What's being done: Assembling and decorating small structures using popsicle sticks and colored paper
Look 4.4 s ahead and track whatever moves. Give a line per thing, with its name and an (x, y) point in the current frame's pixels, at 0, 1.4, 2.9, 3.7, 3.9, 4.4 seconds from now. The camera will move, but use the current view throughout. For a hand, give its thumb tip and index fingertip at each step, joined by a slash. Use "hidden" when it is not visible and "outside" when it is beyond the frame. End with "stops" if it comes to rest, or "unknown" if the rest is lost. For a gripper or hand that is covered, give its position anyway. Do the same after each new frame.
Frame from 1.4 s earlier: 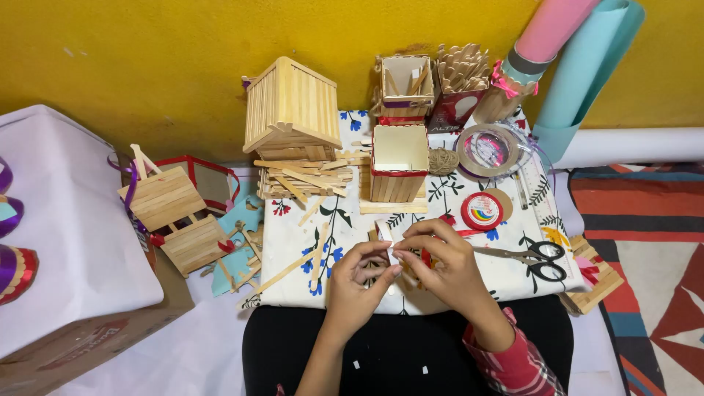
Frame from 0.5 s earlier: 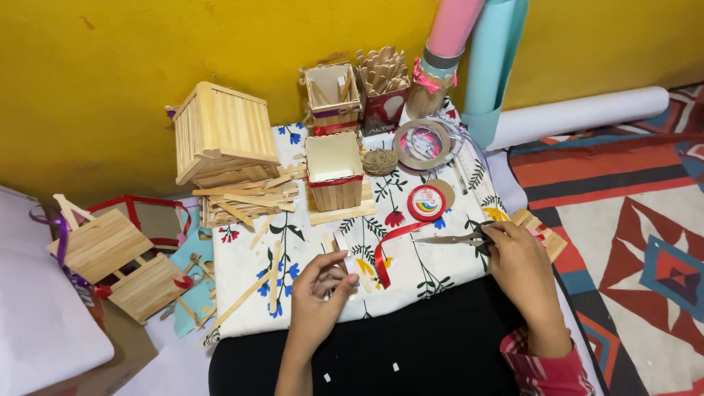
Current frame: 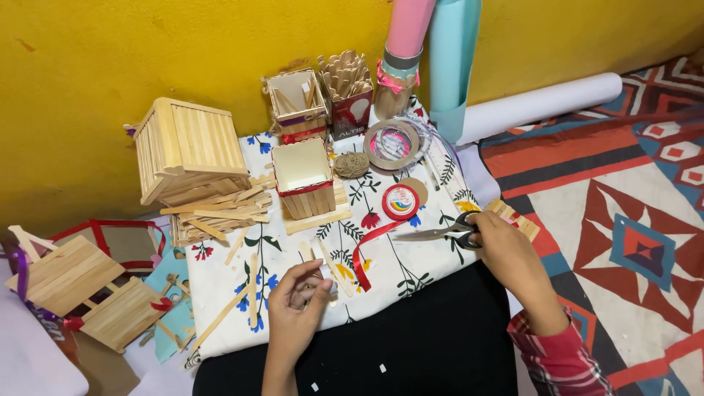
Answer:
white double-sided tape roll: (322, 277) (272, 310) (348, 307) (343, 283) stops
black-handled scissors: (449, 231) (376, 265) (433, 242) stops
popsicle stick with white tape: (308, 259) (308, 259) (308, 259) (308, 259) (308, 259) (304, 281)
left hand: (331, 284)/(322, 262) (314, 300)/(309, 277) (355, 312)/(345, 277) (307, 286)/(305, 258) (301, 278)/(296, 251) (278, 280)/(276, 259)
right hand: (480, 243)/(471, 223) (407, 276)/(397, 254) (380, 294)/(366, 264) (307, 264)/(306, 259) (307, 260)/(306, 256) (300, 302)/(300, 265)

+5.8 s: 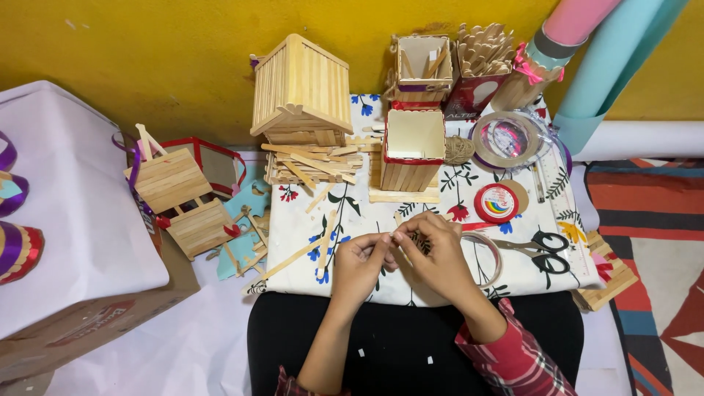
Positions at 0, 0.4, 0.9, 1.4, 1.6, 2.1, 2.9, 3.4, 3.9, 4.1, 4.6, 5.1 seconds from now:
white double-sided tape roll: (477, 260) (477, 260) (477, 260) (477, 260) (477, 260) (477, 260) (477, 260) (484, 258) (501, 258) (489, 249) (455, 256) (437, 255)
popsicle stick with white tape: (403, 238) (401, 239) (403, 238) (406, 235) (412, 231) (392, 239) stops
left hand: (387, 239)/(395, 239) (388, 240)/(396, 237) (392, 241)/(397, 241) (392, 244)/(397, 237) (390, 247)/(394, 242) (376, 235)/(379, 240) (350, 228)/(358, 218) (405, 258)/(409, 247) (434, 267)/(432, 241) (443, 281)/(446, 271) (448, 293)/(435, 281) (431, 277)/(419, 252)
right hand: (396, 238)/(396, 236) (404, 239)/(403, 237) (401, 241)/(403, 240) (400, 246)/(404, 244) (402, 242)/(428, 238) (407, 243)/(401, 244) (384, 258)/(387, 245) (492, 245)/(506, 251) (490, 245)/(487, 236) (473, 238)/(475, 228) (446, 268)/(440, 248) (436, 261)/(434, 253)

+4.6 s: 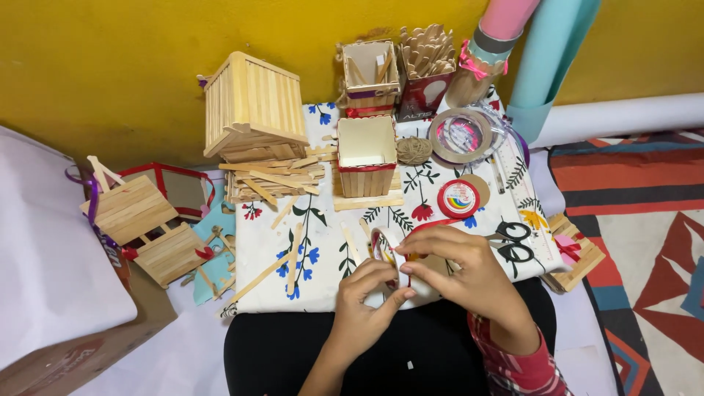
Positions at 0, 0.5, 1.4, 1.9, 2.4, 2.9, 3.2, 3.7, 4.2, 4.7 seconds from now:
white double-sided tape roll: (389, 264) (386, 261) (396, 280) (403, 282) (408, 288) (408, 288) (413, 281) (413, 285) stops
black-handled scissors: (499, 239) (499, 239) (499, 239) (499, 239) (499, 239) (497, 237) (495, 236) (511, 239) (490, 281) (487, 284)
left hand: (414, 294)/(400, 284) (396, 280)/(383, 256) (395, 294)/(386, 251) (401, 300)/(405, 269) (401, 299)/(413, 285) (406, 295)/(416, 275) (411, 291)/(412, 268) (417, 293)/(414, 268) (417, 297)/(418, 272) (416, 301)/(418, 274)
right hand: (405, 271)/(398, 252) (398, 264)/(395, 256) (416, 282)/(405, 279) (428, 263)/(427, 265) (448, 212)/(455, 226) (457, 233)/(458, 220) (503, 233)/(499, 231) (538, 253)/(544, 238) (522, 317)/(530, 288) (517, 310)/(522, 289)

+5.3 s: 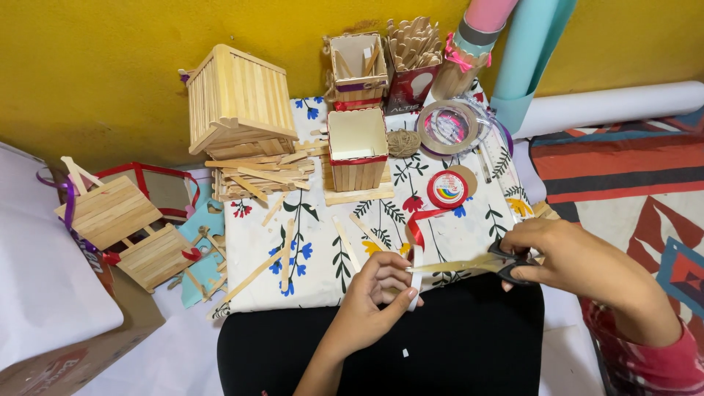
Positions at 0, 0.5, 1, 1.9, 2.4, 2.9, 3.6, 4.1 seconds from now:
white double-sided tape roll: (414, 278) (425, 271) (457, 234) stops
black-handled scissors: (488, 263) (483, 233) stops
wooden popsicle stick: (370, 234) (370, 234) (370, 234) (370, 234) (360, 240) (356, 225) (353, 231) (354, 230)
left hand: (412, 295)/(407, 266) (410, 285)/(404, 254) (404, 275)/(400, 240) (376, 261)/(364, 218) (328, 234)/(324, 218) (337, 239)/(340, 239) stops
right hand: (511, 284)/(512, 257) (498, 242)/(497, 234) (475, 220)/(471, 205) (368, 222)/(368, 219) (367, 245)/(366, 219) (356, 216)/(360, 209) (355, 236)/(354, 233) (355, 239)/(353, 235)

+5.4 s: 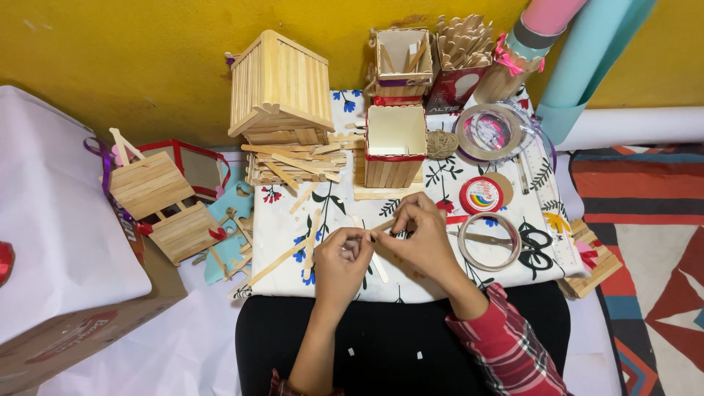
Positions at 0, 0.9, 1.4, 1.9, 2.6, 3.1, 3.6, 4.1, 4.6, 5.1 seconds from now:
wooden popsicle stick: (385, 227) (373, 236) (371, 237) (375, 238) (417, 208) (415, 228) (445, 166) (404, 136) (408, 140) (445, 138)
left hand: (366, 237)/(367, 236) (355, 230)/(354, 226) (351, 228)/(352, 219) (358, 228)/(353, 220) (376, 241)/(362, 219) (382, 243)/(391, 252) (351, 229)/(356, 219) (358, 228)/(356, 219) stops
right hand: (378, 235)/(394, 232) (378, 241)/(384, 245) (378, 236)/(384, 259) (386, 229)/(384, 260) (417, 217)/(414, 213) (419, 228)/(418, 222) (495, 158)/(490, 159) (412, 129)/(411, 123) (411, 133)/(410, 127) (490, 117)/(482, 109)

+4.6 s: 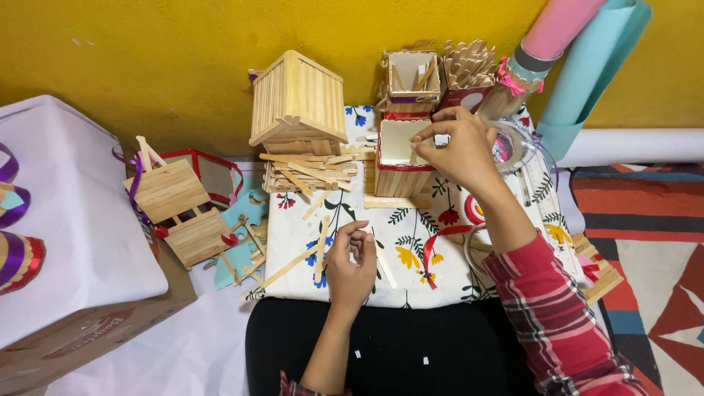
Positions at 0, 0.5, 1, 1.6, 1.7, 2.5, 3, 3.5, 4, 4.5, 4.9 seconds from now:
wooden popsicle stick: (415, 152) (451, 149) (397, 251) (397, 253) (395, 253) (393, 242) (386, 249) stops
left hand: (367, 236)/(368, 225) (364, 236)/(364, 224) (362, 238)/(363, 221) (395, 290)/(366, 234) (391, 296)/(367, 229) (393, 258)/(373, 224) (377, 242)/(378, 241) (377, 242)/(376, 241) (368, 237)/(367, 231) stops
right hand: (418, 145)/(417, 140) (493, 131)/(486, 124) (389, 231)/(388, 217) (406, 283)/(398, 227) (406, 284)/(397, 227) (396, 248)/(400, 250) (395, 256)/(390, 256) (394, 258)/(390, 257) (396, 260)/(391, 258) stops

